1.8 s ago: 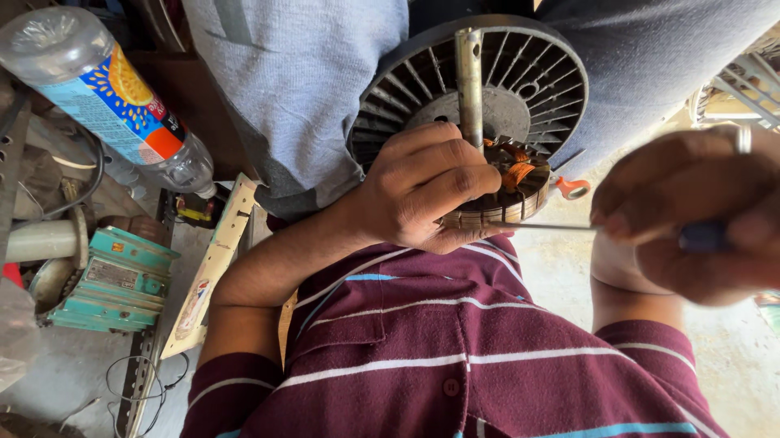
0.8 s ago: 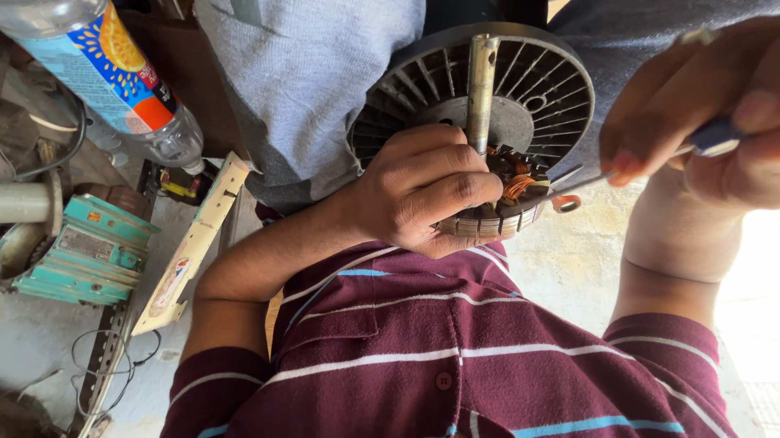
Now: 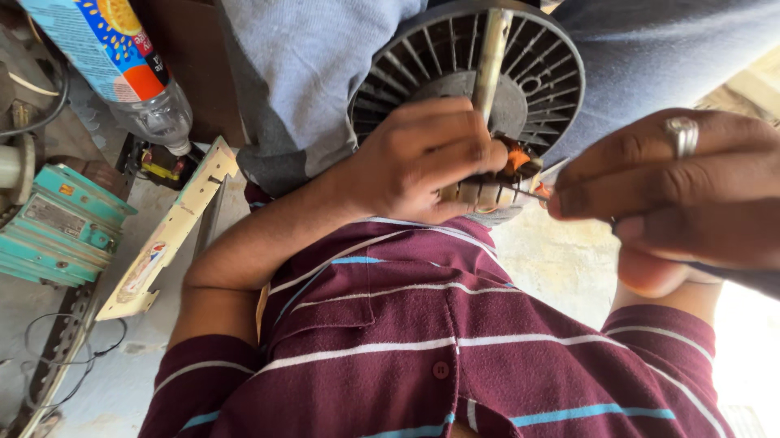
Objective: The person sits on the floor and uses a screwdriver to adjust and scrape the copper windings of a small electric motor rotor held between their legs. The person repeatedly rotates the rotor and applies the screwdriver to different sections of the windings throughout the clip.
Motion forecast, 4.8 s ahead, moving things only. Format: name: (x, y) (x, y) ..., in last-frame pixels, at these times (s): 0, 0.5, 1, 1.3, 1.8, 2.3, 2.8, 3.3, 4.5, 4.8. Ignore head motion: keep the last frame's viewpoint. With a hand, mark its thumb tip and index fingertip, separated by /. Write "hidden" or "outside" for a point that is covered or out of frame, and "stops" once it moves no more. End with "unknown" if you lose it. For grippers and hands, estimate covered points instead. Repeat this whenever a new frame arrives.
copper-wound motor rotor with shaft: (495, 180) (467, 179) (458, 184) (481, 179) (491, 177) (482, 176) (485, 170) (504, 166) (554, 202) (556, 204)
blue-handled screwdriver: (682, 249) (653, 228) (629, 240) outside (646, 110) (647, 118) (657, 109) (687, 141) (610, 231) (548, 297)
left hand: (501, 210)/(497, 163) (504, 204)/(484, 163) (501, 217)/(486, 173) (507, 207)/(493, 161) (494, 188)/(501, 166) (505, 218)/(491, 155) (493, 176)/(480, 142) (520, 194)/(519, 145) (542, 219)/(559, 186) (546, 215)/(564, 189)
right hand: (598, 234)/(600, 221) (656, 283)/(616, 204) (611, 273)/(580, 197) outside/(715, 204) (634, 145)/(587, 114) (664, 139)/(605, 120) (691, 126)/(615, 111) (722, 176)/(670, 130) (628, 255)/(616, 221) (533, 318)/(540, 276)

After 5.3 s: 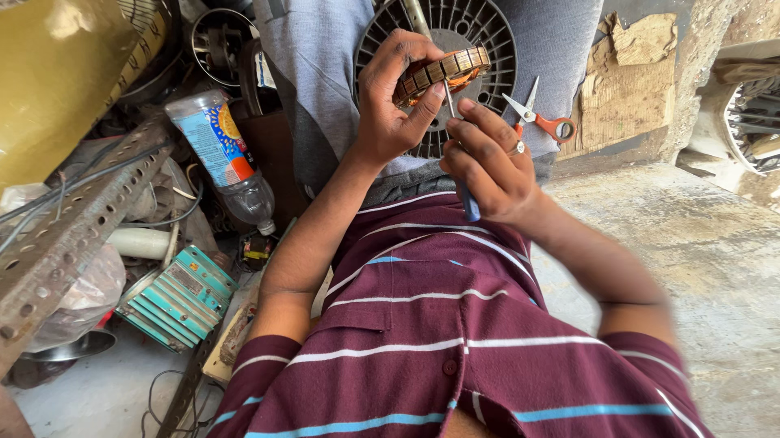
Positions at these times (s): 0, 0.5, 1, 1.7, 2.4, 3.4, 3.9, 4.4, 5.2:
copper-wound motor rotor with shaft: (442, 73) (435, 75) (435, 78) (422, 82) (436, 76) (418, 70) (443, 101) (438, 85) (419, 85)
blue-handled screwdriver: (459, 152) (462, 157) (436, 174) (465, 42) (468, 148) (477, 70) (472, 42) hidden hidden
left hand: (441, 84)/(438, 62) (437, 84)/(434, 68) (434, 85)/(433, 68) (436, 81)/(429, 61) (436, 84)/(429, 66) (428, 85)/(426, 54) (481, 86)/(478, 50) (467, 79)/(444, 56) (446, 78)/(435, 54)
right hand: (440, 143)/(453, 141) (433, 162)/(449, 148) (420, 155)/(430, 138) (441, 56)/(455, 66) (436, 107)/(448, 100) (450, 80)/(449, 81) (472, 91)/(478, 59) (376, 57)/(391, 23) (469, 56)/(465, 75)

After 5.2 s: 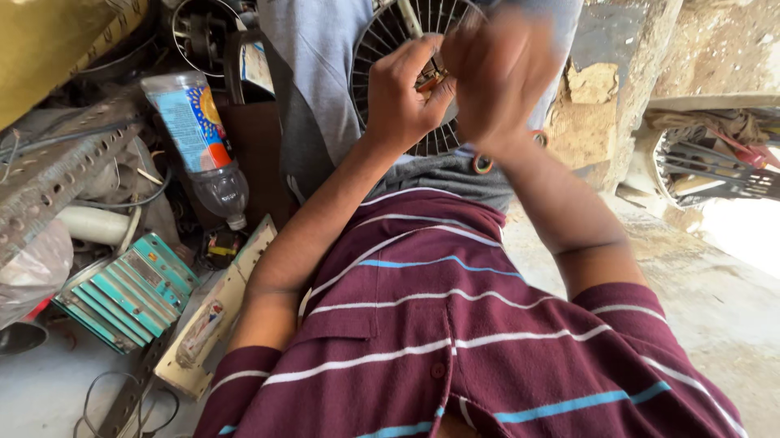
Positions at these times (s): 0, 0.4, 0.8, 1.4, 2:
copper-wound motor rotor with shaft: (430, 75) (439, 65) (442, 60) (444, 65) (432, 63)
right hand: (507, 32)/(490, 58) (530, 98)/(513, 116) (598, 92)/(543, 110) (468, 151)/(478, 147) (496, 60)/(493, 96)

